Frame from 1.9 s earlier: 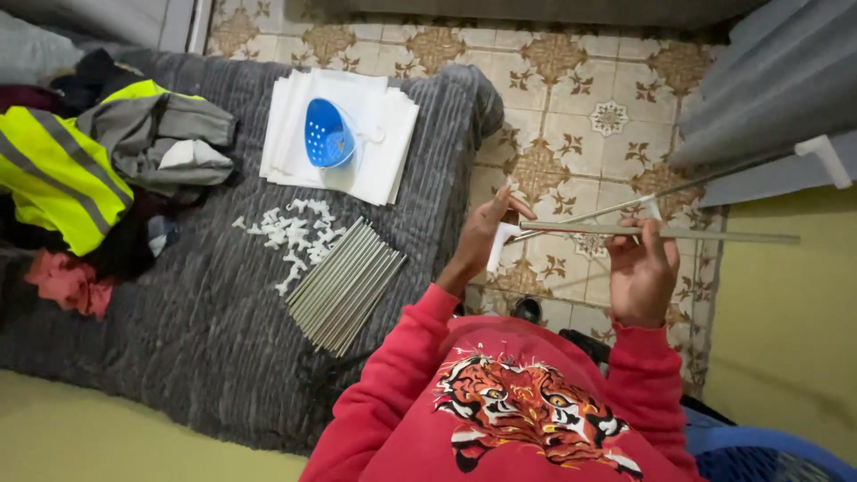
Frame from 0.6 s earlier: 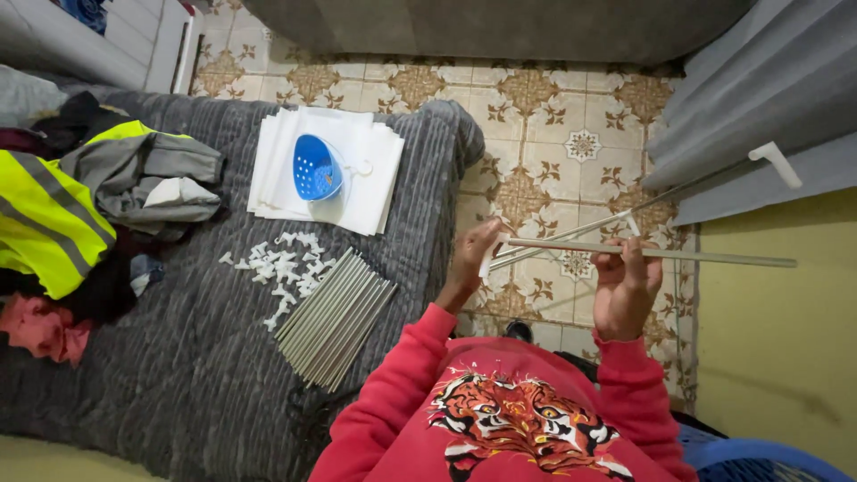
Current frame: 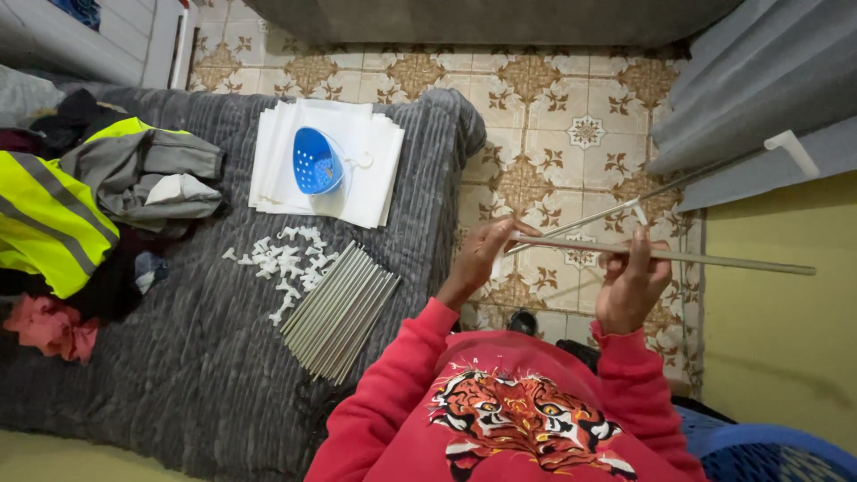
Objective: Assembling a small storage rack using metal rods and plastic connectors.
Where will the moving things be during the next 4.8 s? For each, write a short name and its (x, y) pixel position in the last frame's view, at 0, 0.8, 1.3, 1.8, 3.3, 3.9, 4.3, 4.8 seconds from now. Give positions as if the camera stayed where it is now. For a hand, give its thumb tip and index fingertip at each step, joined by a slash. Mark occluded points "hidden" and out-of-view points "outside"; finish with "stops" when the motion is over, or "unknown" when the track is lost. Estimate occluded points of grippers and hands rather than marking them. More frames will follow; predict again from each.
metal rod: (662, 254) (643, 251) (648, 260) (647, 256) (656, 230) (598, 219) (567, 211) (543, 217)
rack frame of metal rods and white connectors: (596, 220) (585, 216) (588, 220) (588, 220) (589, 222) (553, 237) (552, 229) (532, 237)
left hand: (508, 222)/(533, 238) (500, 220)/(513, 230) (500, 223)/(514, 229) (499, 221)/(512, 228) (500, 236)/(518, 265) (448, 214)/(457, 237) (408, 212)/(421, 232) (371, 196)/(411, 208)
right hand: (641, 235)/(636, 255) (638, 235)/(627, 242) (649, 242)/(635, 256) (637, 240)/(622, 247) (630, 218)/(619, 225) (675, 221)/(663, 213) (712, 214)/(724, 200) (698, 210)/(725, 181)

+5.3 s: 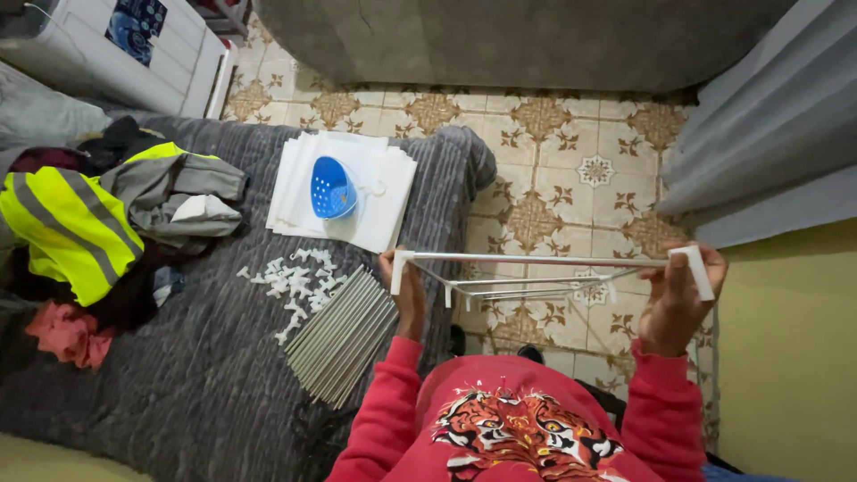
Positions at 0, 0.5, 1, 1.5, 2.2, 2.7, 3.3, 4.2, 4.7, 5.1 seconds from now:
metal rod: (538, 260) (501, 229) (480, 240) (473, 255) (470, 263) (473, 266) (549, 240) (566, 267) (572, 274) (561, 282)
rack frame of metal rods and white connectors: (533, 280) (506, 280) (485, 274) (480, 281) (483, 282) (486, 285) (532, 277) (542, 287) (541, 290) (539, 296)
left hand: (406, 252)/(403, 252) (498, 256)/(492, 242) (548, 259)/(555, 255) (544, 264)/(549, 260) (549, 274)/(549, 270) (561, 280)/(563, 275) (450, 266)/(458, 262) (435, 245)/(445, 255) (435, 246)/(442, 265) (427, 248)/(432, 263)
right hand: (683, 257)/(696, 248) (614, 262)/(622, 250) (606, 274)/(608, 256) (601, 270)/(601, 267) (603, 274)/(600, 275) (595, 278)/(594, 277) (676, 267)/(672, 258) (684, 286)/(694, 268) (756, 296)/(701, 292) (705, 299)/(687, 316)

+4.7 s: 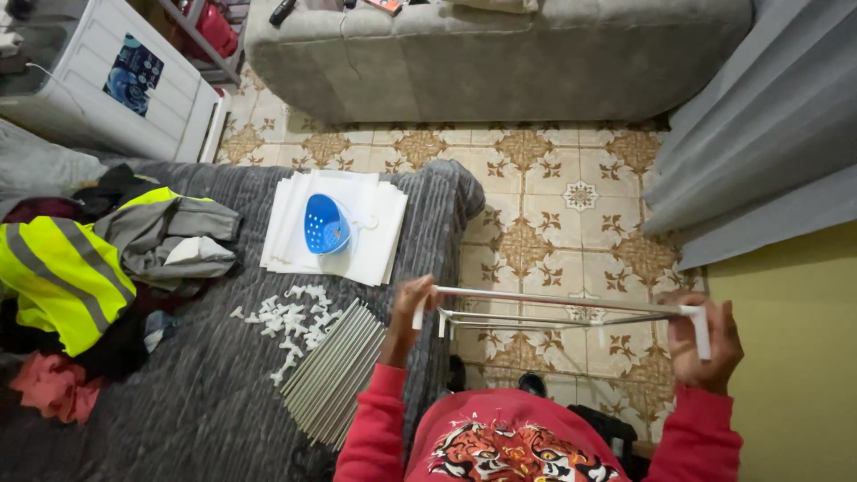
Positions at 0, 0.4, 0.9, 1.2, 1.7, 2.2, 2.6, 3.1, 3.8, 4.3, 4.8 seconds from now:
metal rod: (557, 300) (548, 308) (552, 302) (556, 306) (573, 293) (598, 300) (603, 270) (657, 241) (656, 229) (651, 195) (677, 95)
rack frame of metal rods and white connectors: (529, 317) (528, 324) (528, 324) (527, 327) (536, 319) (555, 324) (558, 308) (595, 265) (599, 267) (579, 247) (586, 243)
left hand: (424, 281)/(433, 300) (417, 284)/(423, 299) (419, 274)/(433, 283) (422, 280)/(433, 294) (442, 283)/(451, 282) (465, 275)/(469, 286) (465, 270)/(470, 293) (544, 319)/(553, 319) (521, 335)/(517, 302) (494, 333)/(501, 321) (532, 314)/(536, 306)
right hand: (732, 307)/(682, 308) (686, 315)/(673, 333) (680, 309)/(666, 316) (687, 310)/(663, 312) (726, 289)/(693, 289) (756, 328)/(741, 315) (715, 318)/(729, 313) (514, 334)/(514, 315) (521, 325)/(512, 319) (510, 314)/(503, 308) (553, 304)/(569, 283)

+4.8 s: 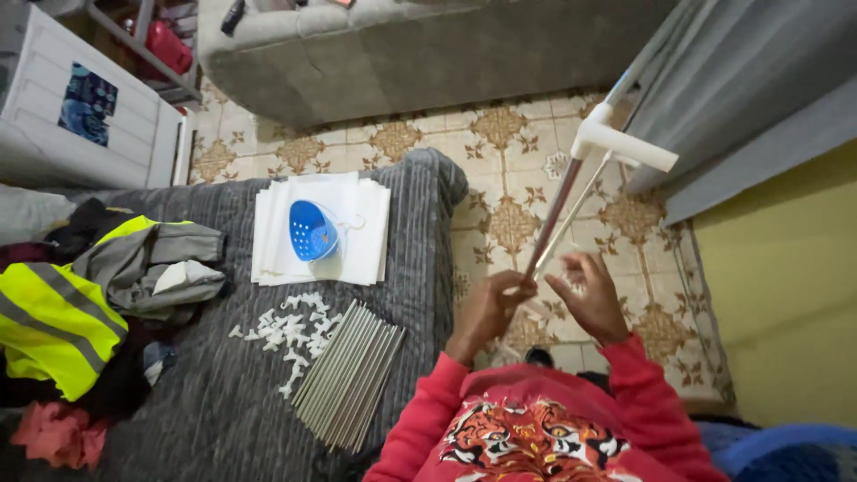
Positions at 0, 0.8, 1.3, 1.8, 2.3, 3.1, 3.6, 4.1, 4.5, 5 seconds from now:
metal rod: (649, 51) (454, 6) (301, 130) (275, 187) (258, 239) (269, 256) (254, 255) (254, 216) (328, 103) (343, 84)
rack frame of metal rods and white connectors: (573, 214) (528, 219) (481, 264) (498, 275) (506, 314) (517, 312) (517, 322) (516, 303) (503, 271) (514, 264)
left hand: (528, 292)/(531, 284) (563, 295)/(561, 285) (548, 293)/(547, 280) (509, 284)/(513, 280) (506, 284)/(506, 281) (489, 281)/(495, 282) (481, 276)/(494, 280) (506, 280)/(499, 267) (399, 281)/(384, 279) (390, 288)/(400, 289)
right hand: (547, 279)/(561, 255) (552, 302)/(544, 280) (555, 293)/(541, 281) (523, 291)/(523, 300) (515, 290)/(538, 304) (508, 293)/(520, 295) (517, 292)/(526, 297) (535, 290)/(533, 294) (594, 267)/(596, 288) (636, 222)/(623, 238)

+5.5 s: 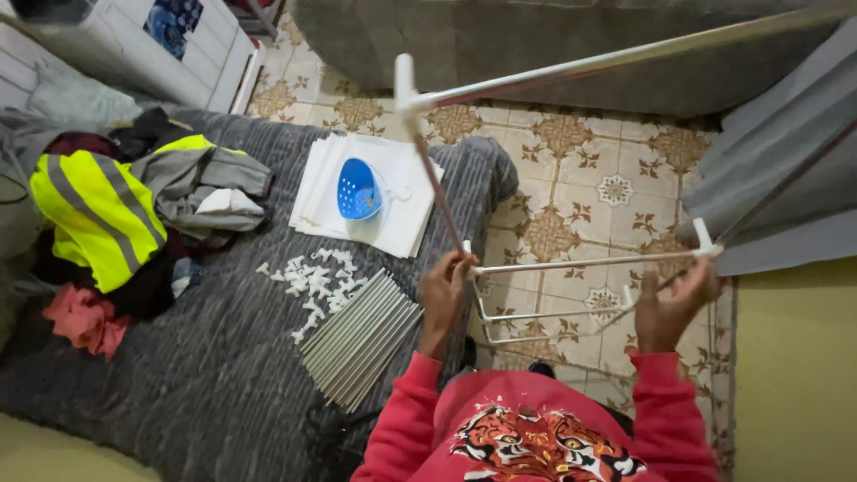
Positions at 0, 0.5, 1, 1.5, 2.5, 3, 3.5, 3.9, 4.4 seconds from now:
metal rod: (629, 55) (699, 54) (539, 17) (476, 1) outside outside outside outside (378, 86)
rack frame of metal rods and white connectors: (589, 262) (623, 229) (593, 234) (514, 233) (492, 227) (491, 230) (474, 246) (473, 258) (532, 298)
left hand: (465, 259)/(473, 258) (532, 270)/(531, 262) (573, 287)/(566, 287) (577, 291)/(579, 285) (559, 277)/(556, 273) (579, 297)/(573, 282) (559, 292)/(556, 285) (540, 276)/(536, 275) (516, 282)/(518, 281)
right hand: (652, 267)/(712, 255) (524, 295)/(529, 272) (566, 304)/(556, 289) (562, 305)/(546, 292) (554, 284)/(535, 287) (561, 290)/(547, 293) (554, 294)/(527, 298) (541, 303)/(517, 304) (568, 291)/(542, 301)

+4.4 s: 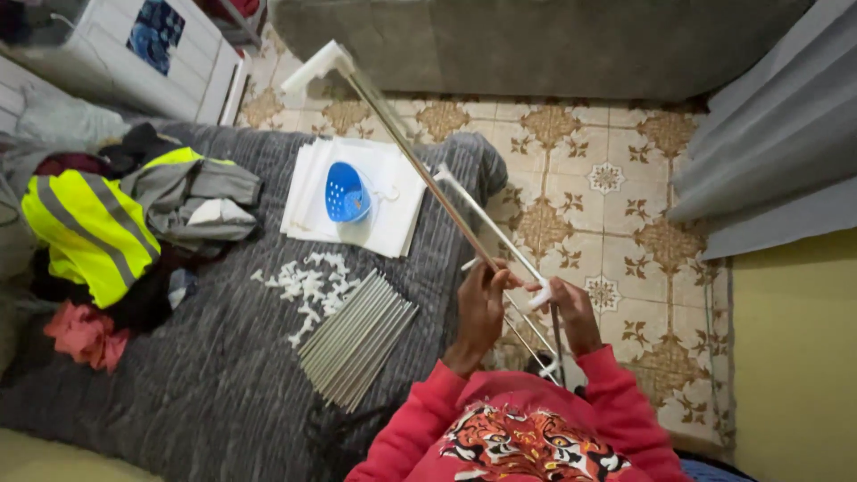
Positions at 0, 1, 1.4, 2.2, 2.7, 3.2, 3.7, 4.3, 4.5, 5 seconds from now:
metal rod: (359, 78) hidden hidden hidden hidden hidden hidden hidden hidden (355, 175)
rack frame of metal rods and white connectors: (522, 288) (463, 228) (459, 236) (475, 253) (469, 249) (462, 261) (455, 260) (411, 267) (403, 276) (425, 282)
U-shaped rod section with white corners: (388, 123) (309, 191) (305, 201) (330, 203) (363, 196) (345, 212) (362, 205) (386, 204) (369, 207) (383, 208)
left hand: (502, 271)/(505, 270) (402, 279)/(408, 273) (389, 265)/(393, 260) (402, 263)/(405, 258) (408, 271)/(413, 263) (399, 272)/(403, 266) (401, 270)/(405, 263) (433, 286)/(444, 276) (442, 295)/(453, 286) (449, 307)/(466, 303)
right hand: (557, 280)/(532, 290) (456, 297)/(452, 287) (446, 308)/(446, 297) (459, 313)/(463, 320) (452, 308)/(449, 305) (444, 332)/(436, 324) (468, 321)/(468, 327) (454, 257)/(445, 266) (444, 264)/(429, 279) (435, 281)/(419, 289)

